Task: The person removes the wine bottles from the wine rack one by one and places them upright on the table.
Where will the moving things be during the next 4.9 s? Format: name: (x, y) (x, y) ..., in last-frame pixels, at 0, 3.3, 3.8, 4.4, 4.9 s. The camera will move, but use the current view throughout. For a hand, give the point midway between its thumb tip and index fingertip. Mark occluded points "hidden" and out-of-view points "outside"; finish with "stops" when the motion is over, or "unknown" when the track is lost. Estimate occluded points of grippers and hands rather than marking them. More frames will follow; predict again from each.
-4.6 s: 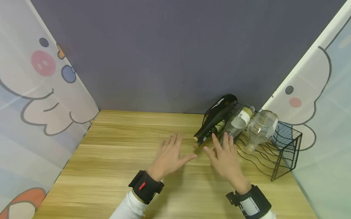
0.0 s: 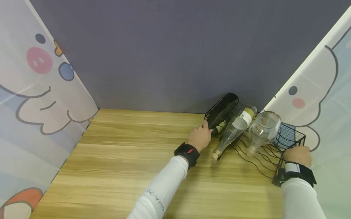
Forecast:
dark green corked wine bottle: (219, 113) (211, 122) (209, 123) stops
left hand: (209, 126) (199, 145) (196, 147) (196, 147) (195, 144)

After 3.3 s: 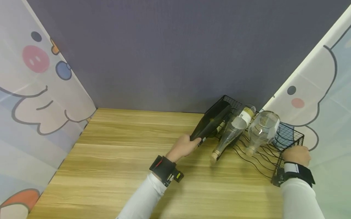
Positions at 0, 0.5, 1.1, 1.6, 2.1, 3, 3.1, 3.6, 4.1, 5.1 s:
dark green corked wine bottle: (211, 122) (208, 123) (207, 125) (207, 125) (204, 123) (193, 115) (190, 114) (178, 112) (171, 113) (166, 121)
left hand: (199, 145) (195, 147) (195, 147) (194, 144) (191, 147) (176, 141) (174, 141) (163, 137) (156, 137) (151, 141)

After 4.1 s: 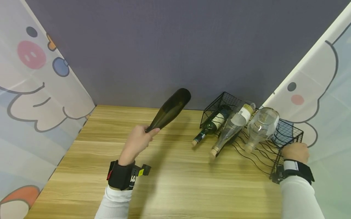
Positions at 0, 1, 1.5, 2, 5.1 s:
dark green corked wine bottle: (170, 110) (165, 118) (164, 121) (165, 123) (164, 117)
left hand: (154, 134) (150, 139) (149, 141) (150, 142) (153, 120)

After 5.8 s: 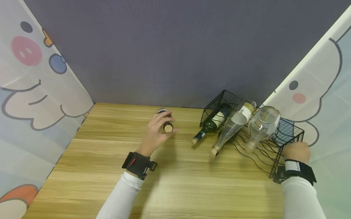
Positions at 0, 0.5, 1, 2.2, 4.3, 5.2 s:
dark green corked wine bottle: (165, 119) (162, 117) (161, 118) (161, 125) (162, 130) (161, 130)
left hand: (175, 127) (167, 123) (166, 121) (165, 108) (162, 118) (159, 119)

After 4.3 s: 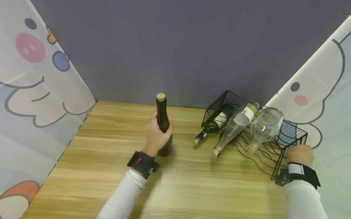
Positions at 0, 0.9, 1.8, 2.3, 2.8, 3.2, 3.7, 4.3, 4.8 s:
dark green corked wine bottle: (164, 130) (164, 129) (154, 119) (143, 111) (134, 106) (130, 105) (127, 103) (123, 102) (116, 102)
left hand: (165, 117) (162, 119) (152, 107) (138, 98) (128, 92) (123, 90) (120, 89) (115, 88) (107, 87)

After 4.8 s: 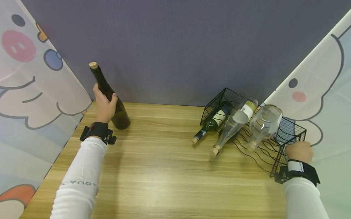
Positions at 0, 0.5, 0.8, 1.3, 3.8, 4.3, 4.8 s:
left hand: (103, 86) (98, 86) (96, 86) (96, 85) (232, 145) (230, 144) (227, 144)

